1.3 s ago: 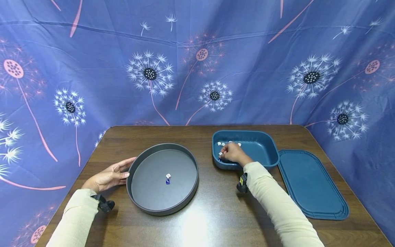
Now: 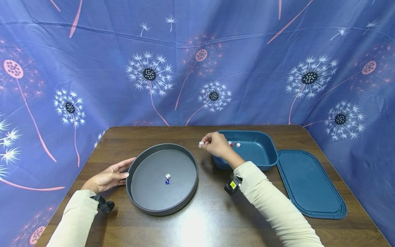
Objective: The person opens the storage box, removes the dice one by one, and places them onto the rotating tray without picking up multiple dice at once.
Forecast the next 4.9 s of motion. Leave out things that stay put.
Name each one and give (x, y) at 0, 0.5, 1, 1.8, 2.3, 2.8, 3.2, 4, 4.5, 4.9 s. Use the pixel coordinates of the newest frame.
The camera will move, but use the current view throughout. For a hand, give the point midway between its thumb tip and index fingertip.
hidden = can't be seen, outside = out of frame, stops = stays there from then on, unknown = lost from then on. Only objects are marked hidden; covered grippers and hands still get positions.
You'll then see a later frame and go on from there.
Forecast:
white die: (201, 143) (178, 158) (172, 172) (173, 174) stops
right hand: (204, 146) (180, 161) (174, 174) (175, 179) (174, 175) (179, 164) (197, 149) (232, 133) (242, 136) (243, 143)

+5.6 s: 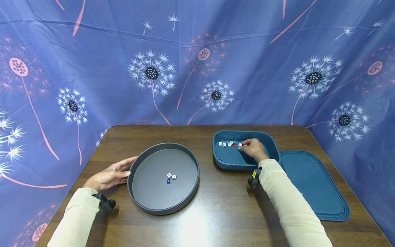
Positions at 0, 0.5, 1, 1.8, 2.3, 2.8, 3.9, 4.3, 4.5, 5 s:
white die with red pips: (240, 145) (240, 145) (240, 145) (235, 141) (213, 133) (183, 143) (162, 176) (162, 177) stops
right hand: (246, 147) (245, 147) (246, 148) (240, 142) (216, 135) (186, 146) (164, 178) (164, 180) (164, 180) (166, 172)

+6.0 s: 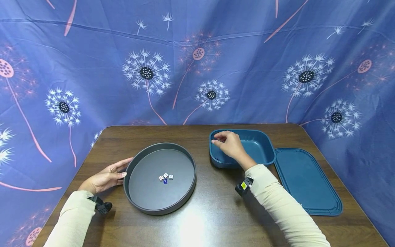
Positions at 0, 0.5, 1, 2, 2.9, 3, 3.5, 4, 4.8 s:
red die: (230, 144) (230, 144) (230, 144) (230, 143) (231, 143) (232, 143) (228, 139) (201, 141) (170, 165)
right hand: (217, 139) (233, 138) (235, 142) (235, 145) (236, 145) (238, 145) (232, 140) (205, 144) (173, 168)

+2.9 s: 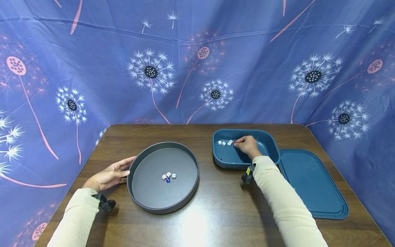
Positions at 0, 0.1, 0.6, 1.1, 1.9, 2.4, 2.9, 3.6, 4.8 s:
red die: (235, 143) (236, 143) (231, 139) (204, 141) (173, 164) (172, 168) stops
right hand: (240, 145) (241, 145) (235, 140) (208, 144) (176, 167) (175, 171) (175, 172) (174, 171) (207, 143)

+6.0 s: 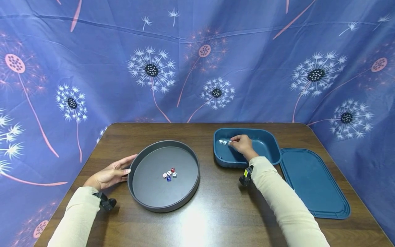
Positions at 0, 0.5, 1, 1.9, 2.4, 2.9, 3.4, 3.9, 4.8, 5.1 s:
white die: (230, 143) (230, 144) (230, 144) (228, 141) (199, 142) (171, 160) (161, 176) (161, 181) stops
right hand: (235, 143) (235, 145) (235, 146) (233, 143) (203, 145) (174, 162) (164, 179) (163, 184) (169, 171) (179, 158)

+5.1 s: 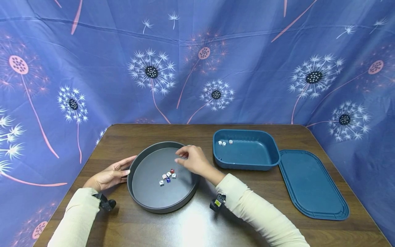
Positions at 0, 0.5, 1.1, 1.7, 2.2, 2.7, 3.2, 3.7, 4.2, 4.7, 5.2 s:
white die: (231, 141) (231, 141) (231, 141) (231, 141) (230, 141) (230, 141) (231, 141) (227, 141) (206, 142) (173, 155) (160, 169)
right hand: (179, 159) (215, 144) (236, 138) (235, 140) (235, 143) (235, 144) (236, 145) (231, 143) (210, 143) (177, 158) (163, 172)

